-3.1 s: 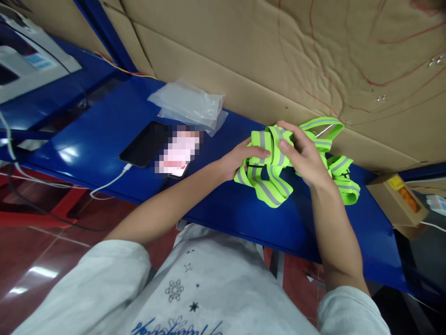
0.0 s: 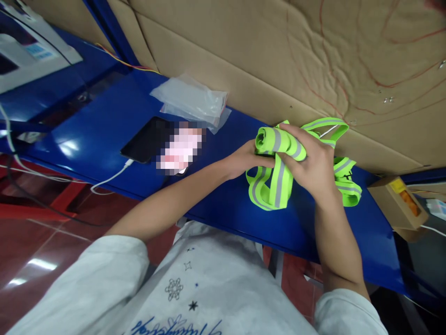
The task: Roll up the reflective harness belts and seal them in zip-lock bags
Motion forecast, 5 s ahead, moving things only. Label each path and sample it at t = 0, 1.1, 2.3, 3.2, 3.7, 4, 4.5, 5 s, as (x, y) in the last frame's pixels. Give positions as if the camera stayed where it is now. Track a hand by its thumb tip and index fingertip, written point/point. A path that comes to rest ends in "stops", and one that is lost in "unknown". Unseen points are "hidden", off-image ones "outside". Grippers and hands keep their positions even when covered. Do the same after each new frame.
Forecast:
neon green reflective harness belt: (277, 156) (273, 153) (282, 152) (301, 134) (292, 138) (290, 139) (278, 145) (266, 139)
left hand: (283, 165)/(283, 150) (280, 165)/(277, 152) (279, 165)/(280, 138) (274, 153)/(285, 135) (284, 158)/(284, 143) (286, 163)/(286, 159) (271, 150)/(284, 146) (267, 143)/(273, 135)
right hand: (281, 152)/(278, 125) (278, 151)/(275, 125) (285, 142)/(287, 134) (305, 134)/(317, 122) (295, 140)/(301, 125) (288, 140)/(296, 126) (285, 148)/(279, 128) (276, 163)/(267, 133)

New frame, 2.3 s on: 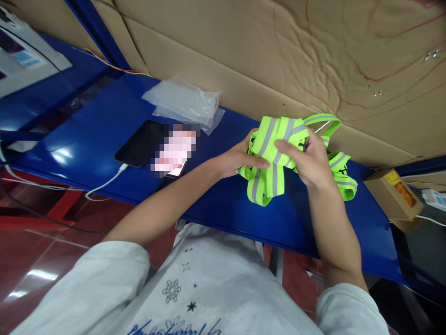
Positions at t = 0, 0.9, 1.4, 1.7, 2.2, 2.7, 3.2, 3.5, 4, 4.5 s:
neon green reflective harness belt: (275, 151) (292, 131) (283, 136) (282, 138) (270, 144) (258, 138) (269, 143) (276, 141) (286, 164) (281, 166)
clear zip-lock bag: hidden hidden hidden hidden hidden hidden hidden hidden (181, 99) (204, 108)
left hand: (272, 163)/(273, 137) (267, 151)/(277, 134) (276, 156)/(277, 141) (279, 162)/(280, 157) (263, 149)/(276, 144) (259, 143)/(266, 134) (266, 154)/(272, 139) (276, 148)/(275, 141) (245, 133)/(248, 105) (230, 119)/(223, 100)
right hand: (277, 141)/(279, 133) (296, 132)/(307, 119) (286, 138)/(292, 123) (280, 138)/(287, 124) (277, 146)/(270, 127) (270, 162)/(259, 132) (262, 149)/(269, 128) (271, 146)/(283, 134) (284, 164)/(289, 152) (279, 167)/(287, 154)

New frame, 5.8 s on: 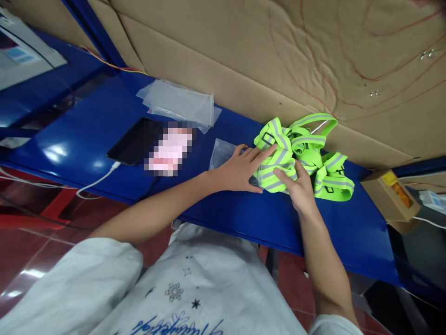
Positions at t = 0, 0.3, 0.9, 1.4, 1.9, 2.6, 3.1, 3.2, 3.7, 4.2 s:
neon green reflective harness belt: (276, 171) (275, 171) (270, 204) (266, 194) (263, 194) (276, 188) (270, 188) (272, 189) (273, 186) (271, 182)
clear zip-lock bag: (226, 158) (222, 157) (230, 163) (226, 165) (227, 170) (242, 170) (239, 171) (241, 171) (261, 181) (239, 171)
left hand: (260, 191)/(275, 149) (259, 185)/(277, 147) (252, 190)/(287, 177) (253, 203)/(279, 166) (257, 207)/(276, 167) (258, 198)/(276, 162) (255, 203)/(274, 159) (256, 206)/(275, 158) (262, 202)/(275, 160) (257, 185)/(270, 160)
right hand: (273, 170)/(278, 162) (273, 171)/(281, 159) (267, 199)/(262, 185) (264, 180)/(264, 176) (253, 206)/(250, 183) (273, 175)/(272, 169) (266, 177)/(268, 170) (267, 179)/(268, 171) (269, 173)/(273, 168) (267, 175)/(272, 164)

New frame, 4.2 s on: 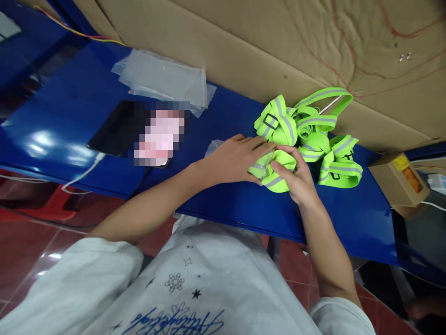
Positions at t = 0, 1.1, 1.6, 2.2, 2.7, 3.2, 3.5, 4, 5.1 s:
neon green reflective harness belt: (274, 170) (271, 176) (267, 184) (266, 183) (260, 181) (245, 203) (252, 190) (268, 170) (262, 180)
clear zip-lock bag: (238, 160) (224, 181) (230, 199) (235, 197) (234, 190) (229, 211) (234, 200) (249, 176) (257, 180)
left hand: (258, 174)/(273, 146) (263, 195)/(279, 153) (269, 196)/(270, 197) (271, 191)/(278, 187) (270, 190)/(281, 172) (275, 198)/(291, 170) (276, 176)/(284, 154) (269, 183)/(277, 166) (279, 180)/(276, 159)
right hand: (269, 163)/(275, 151) (259, 209)/(267, 154) (274, 177)/(265, 156) (279, 167)/(278, 165) (274, 172)/(272, 165) (262, 178)/(255, 178) (259, 208)/(258, 163) (278, 161)/(287, 156) (279, 164)/(276, 151)

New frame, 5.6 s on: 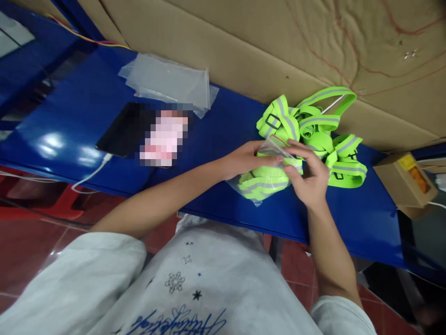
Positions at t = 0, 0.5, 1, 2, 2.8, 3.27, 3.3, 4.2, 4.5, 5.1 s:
neon green reflective harness belt: (266, 175) (258, 170) (251, 172) (249, 176) (252, 177) (252, 173) (252, 172) (248, 198) (245, 186) (253, 168)
clear zip-lock bag: (261, 173) (258, 164) (254, 165) (252, 170) (255, 171) (257, 167) (256, 166) (255, 193) (249, 178) (256, 162)
left hand: (288, 162)/(287, 157) (283, 146)/(278, 151) (282, 147)/(277, 155) (277, 131)/(272, 155) (275, 151)/(268, 153) (269, 137)/(263, 149) (268, 136)/(263, 147) (277, 173)/(273, 184) (272, 156)/(265, 160) (261, 137)/(257, 136)
right hand: (282, 166)/(282, 151) (273, 179)/(278, 164) (281, 177)/(281, 172) (277, 174)/(277, 159) (283, 171)/(281, 163) (276, 178)/(275, 168) (275, 178)/(275, 169) (280, 172)/(276, 172) (272, 178)/(268, 170) (285, 163)/(287, 161)

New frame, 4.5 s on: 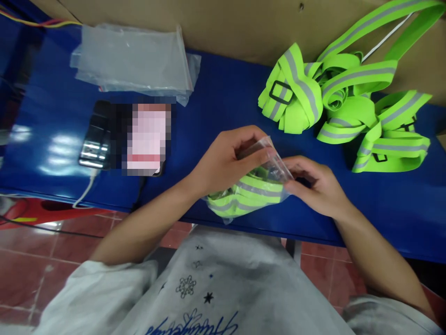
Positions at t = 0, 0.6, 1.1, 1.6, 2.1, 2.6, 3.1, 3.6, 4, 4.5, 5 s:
neon green reflective harness belt: (247, 194) (258, 169) (260, 171) (262, 177) (266, 186) (270, 193) (273, 201) (274, 208) (268, 214) (269, 206) (227, 100)
clear zip-lock bag: (252, 182) (264, 159) (264, 160) (268, 168) (270, 176) (274, 184) (276, 192) (276, 201) (273, 208) (272, 200) (228, 88)
left hand: (281, 151)/(272, 156) (262, 125)/(258, 122) (259, 121)/(254, 121) (270, 132)/(265, 129) (282, 145)/(278, 141) (293, 158)/(289, 156) (297, 173)/(297, 156) (290, 186)/(302, 152) (285, 192)/(303, 157) (297, 191)/(291, 167) (226, 67)/(210, 20)
right hand: (285, 179)/(278, 166) (303, 155)/(305, 151) (299, 157)/(302, 163) (297, 164)/(301, 167) (294, 168)/(301, 171) (290, 172)/(299, 174) (286, 173)/(297, 176) (285, 177)/(292, 178) (284, 178)/(290, 180) (295, 162)/(299, 157) (300, 150)/(294, 146)

